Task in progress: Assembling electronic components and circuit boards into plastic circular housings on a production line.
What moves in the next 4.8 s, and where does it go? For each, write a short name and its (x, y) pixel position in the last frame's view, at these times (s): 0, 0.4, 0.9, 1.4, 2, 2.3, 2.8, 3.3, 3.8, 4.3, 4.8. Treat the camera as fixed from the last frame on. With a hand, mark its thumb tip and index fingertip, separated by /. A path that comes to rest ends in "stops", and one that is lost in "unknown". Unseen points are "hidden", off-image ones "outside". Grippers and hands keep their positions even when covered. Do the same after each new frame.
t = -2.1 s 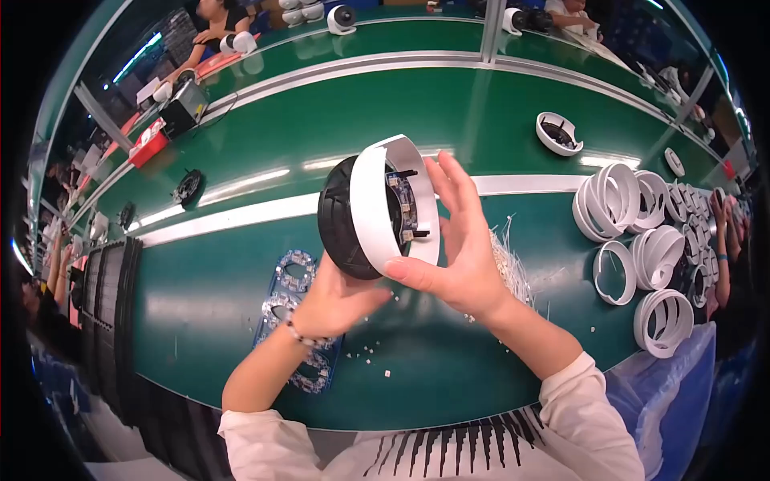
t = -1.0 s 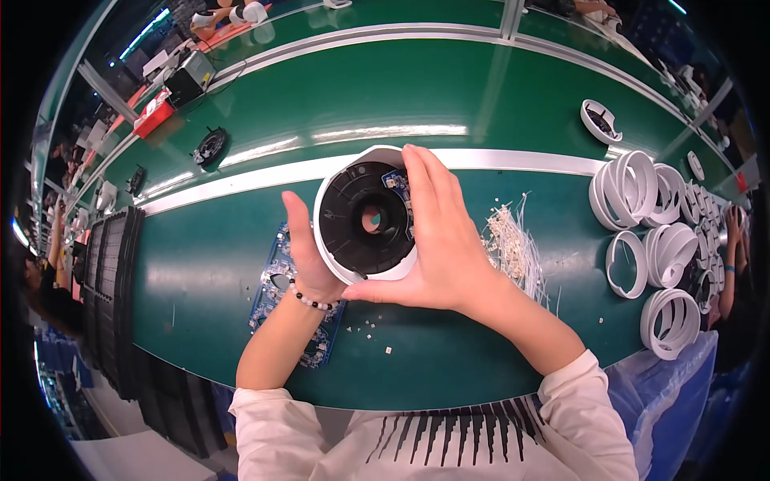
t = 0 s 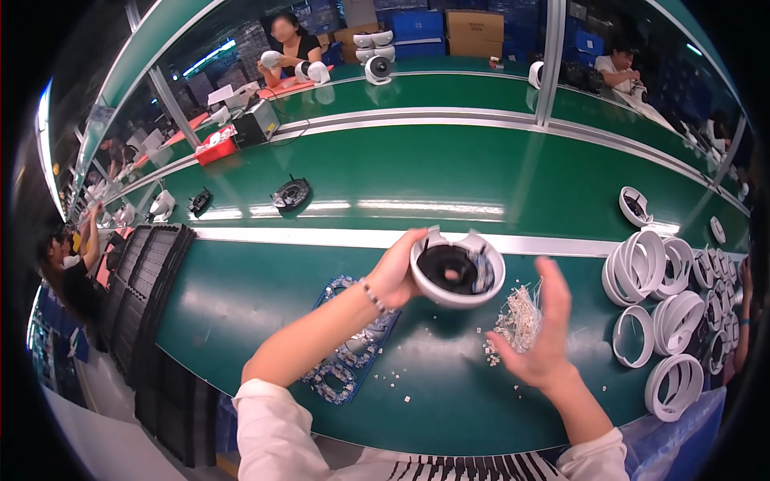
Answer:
black round base with circuit board: (455, 268) (451, 196) (608, 210) stops
white plastic housing ring: (457, 271) (453, 198) (608, 209) stops
black round base with circuit board: (291, 195) (291, 195) (326, 192) (322, 191) (402, 245) (429, 281) (424, 297) (433, 289) (417, 299) (412, 289) (335, 302)
white plastic housing ring: (633, 335) (633, 335) (634, 331) (622, 358) (624, 329) (466, 286) (439, 297) (445, 290) (419, 301) (411, 292) (414, 273)
left hand: (424, 231)/(452, 241) (425, 179)/(438, 185) (302, 171)/(292, 166) (290, 181)/(291, 183) (373, 272)/(366, 231) (430, 315)/(395, 254) (363, 245)/(429, 265) (391, 276)/(420, 257) (377, 263)/(426, 264) (387, 277)/(429, 255) (380, 237)/(422, 238)
right hand: (497, 333)/(542, 274) (631, 354)/(653, 334) (628, 360)/(630, 358) (594, 356)/(619, 335) (606, 359)/(667, 311) (450, 335)/(506, 248) (434, 359)/(483, 246) (424, 345)/(491, 252) (406, 360)/(461, 261) (401, 344)/(448, 242) (418, 314)/(429, 257)

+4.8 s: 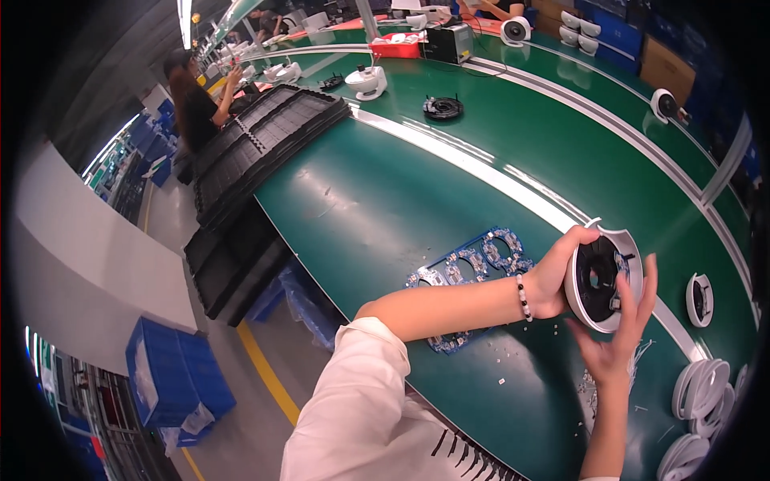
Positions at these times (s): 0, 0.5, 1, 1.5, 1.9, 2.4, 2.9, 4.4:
black round base with circuit board: (599, 279) (604, 309) (652, 298) (697, 354) (679, 343) (613, 342) (599, 397) (676, 258)
white plastic housing ring: (604, 279) (609, 309) (652, 303) (696, 360) (679, 347) (617, 364) (613, 409) (677, 259)
left hand: (593, 227)/(619, 251) (598, 254)/(588, 280) (594, 249)/(597, 239) (589, 275)/(598, 267) (600, 346)/(600, 287) (578, 402)/(622, 349) (562, 431)/(573, 426) (621, 183)/(618, 194)
right hand: (577, 316)/(626, 274) (605, 344)/(607, 332) (616, 329)/(658, 294) (632, 296)/(626, 293) (670, 297)/(650, 299) (681, 324)/(648, 329) (679, 325)/(647, 362) (692, 406)/(698, 400)

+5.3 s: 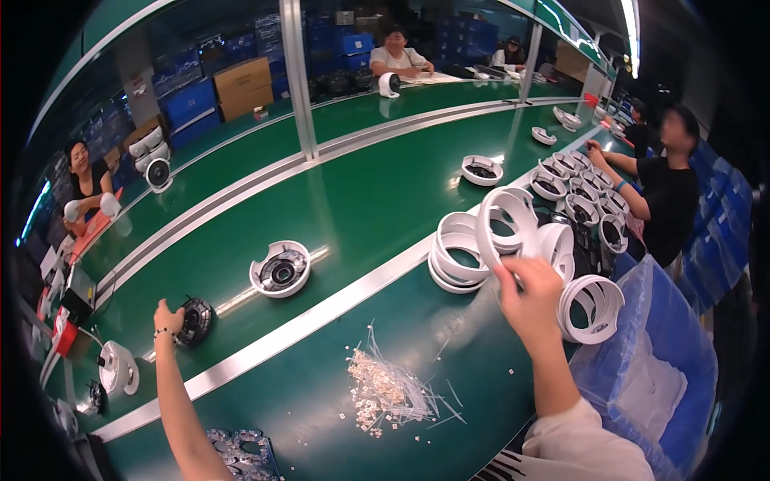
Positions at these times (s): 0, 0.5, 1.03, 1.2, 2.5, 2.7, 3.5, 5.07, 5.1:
black round base with circuit board: (192, 321) (182, 337) (146, 410) (137, 422) (225, 447) (233, 452) (242, 448) (312, 298) (317, 291)
white plastic housing ring: (508, 231) (488, 343) (484, 333) (484, 330) (243, 440) (244, 448) (241, 452) (313, 287) (320, 281)
left hand: (180, 310)/(163, 298) (195, 310)/(193, 300) (173, 387)/(150, 353) (174, 395)/(146, 355) (180, 410)/(247, 384) (203, 399)/(240, 386) (208, 403)/(253, 387) (285, 265)/(307, 259) (294, 259)/(316, 253)
right hand: (500, 270)/(505, 269) (506, 384)/(517, 358) (481, 366)/(496, 295) (481, 362)/(500, 294) (309, 467)/(245, 345) (313, 476)/(236, 363) (310, 465)/(238, 388) (442, 283)/(450, 251) (459, 270)/(467, 247)

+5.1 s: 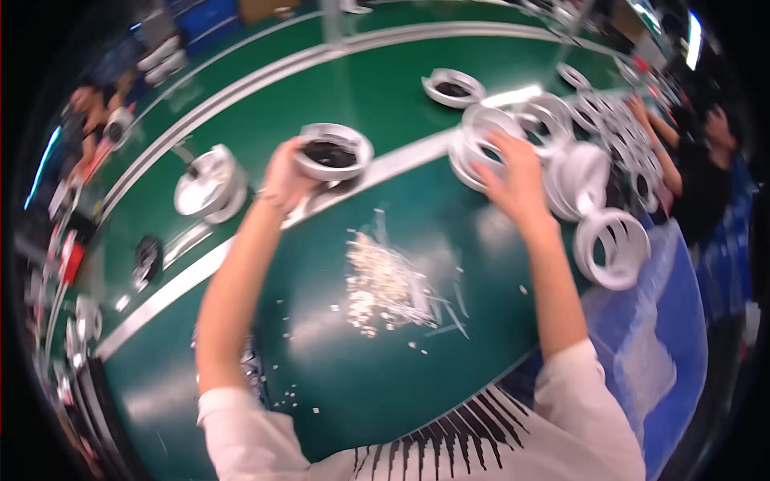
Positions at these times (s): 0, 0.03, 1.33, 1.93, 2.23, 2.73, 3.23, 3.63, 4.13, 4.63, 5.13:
black round base with circuit board: (330, 153) (337, 150) (312, 155) stops
white plastic housing ring: (333, 152) (341, 148) (317, 152) stops
black round base with circuit board: (147, 259) (147, 259) (168, 231) (148, 267) (132, 286) (164, 283) (205, 306) (198, 315) (188, 324) (195, 293) (213, 267)
white plastic housing ring: (492, 138) (500, 139) (276, 286) (269, 295) (252, 301) (188, 266) (169, 329) (169, 342) (156, 351) (193, 297) (198, 283)
left hand: (306, 138)/(331, 135) (317, 133)/(341, 131) (160, 227)/(154, 220) (170, 237)/(158, 225) (159, 242)/(149, 232) (220, 260)/(193, 234) (181, 259)/(219, 233) (181, 255)/(227, 229) (198, 280)/(234, 237) (227, 223)/(260, 212) (228, 208)/(263, 192)
right hand: (473, 172)/(486, 140) (492, 165)/(504, 142) (346, 307)/(320, 307) (331, 304)/(278, 229) (324, 298)/(250, 232) (240, 265)/(264, 157) (264, 331)/(241, 191) (271, 335)/(224, 220) (275, 333)/(233, 217) (299, 271)/(264, 251) (309, 250)/(276, 228)

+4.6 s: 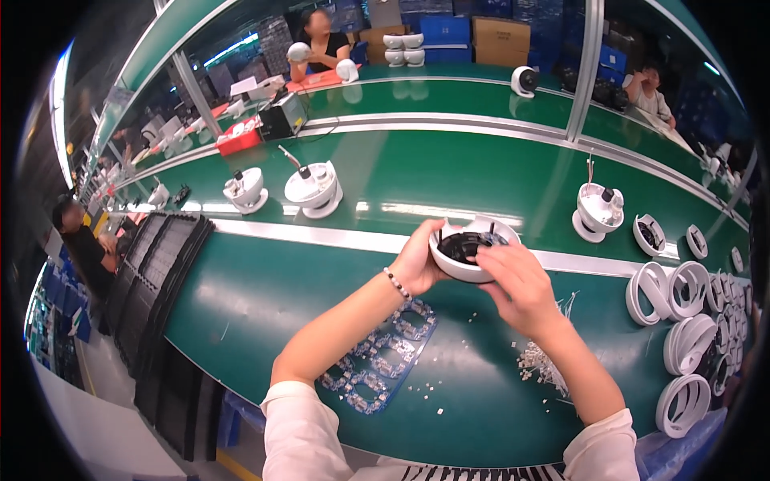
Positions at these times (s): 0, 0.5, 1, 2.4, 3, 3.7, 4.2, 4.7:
black round base with circuit board: (469, 249) (545, 245) (600, 282) (559, 225) (526, 215) stops
white plastic housing ring: (474, 250) (548, 245) (603, 281) (561, 222) (527, 215) stops
left hand: (441, 219)/(467, 229) (460, 210)/(486, 217) (486, 224)/(515, 233) (502, 197)/(520, 215) (476, 193)/(463, 210) (158, 335)/(166, 345) (171, 352)/(172, 358) (94, 370)/(107, 345)
right hand: (485, 289)/(482, 258) (510, 279)/(508, 248) (530, 293)/(537, 278) (621, 227)/(612, 220) (627, 302)/(621, 291) (651, 305)/(647, 296) (649, 307)/(643, 301) (627, 309)/(623, 304)

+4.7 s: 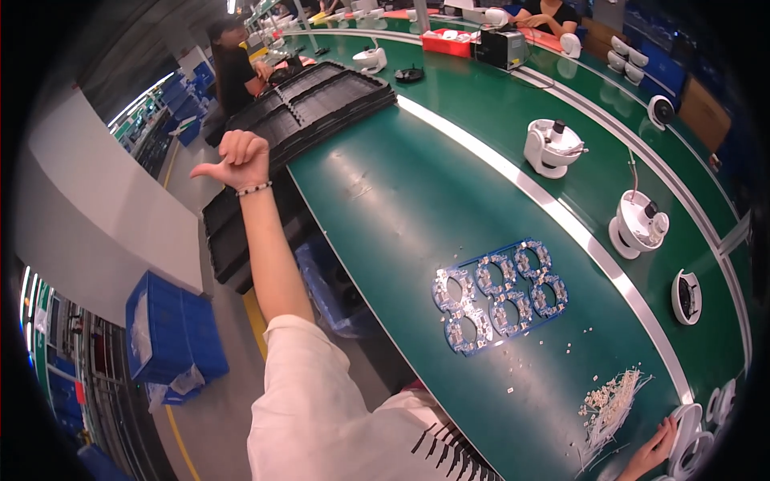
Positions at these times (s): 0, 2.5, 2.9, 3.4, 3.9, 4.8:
left hand: (191, 173)/(228, 156) (296, 165)/(277, 164) (301, 169)/(288, 179) (303, 169)/(298, 170) (306, 170)/(300, 169) (304, 144)/(292, 140)
right hand: (670, 424)/(670, 418) (602, 399)/(603, 386) (451, 412)/(456, 408) (463, 413)/(456, 403) (470, 411)/(461, 401) (466, 398)/(465, 374)

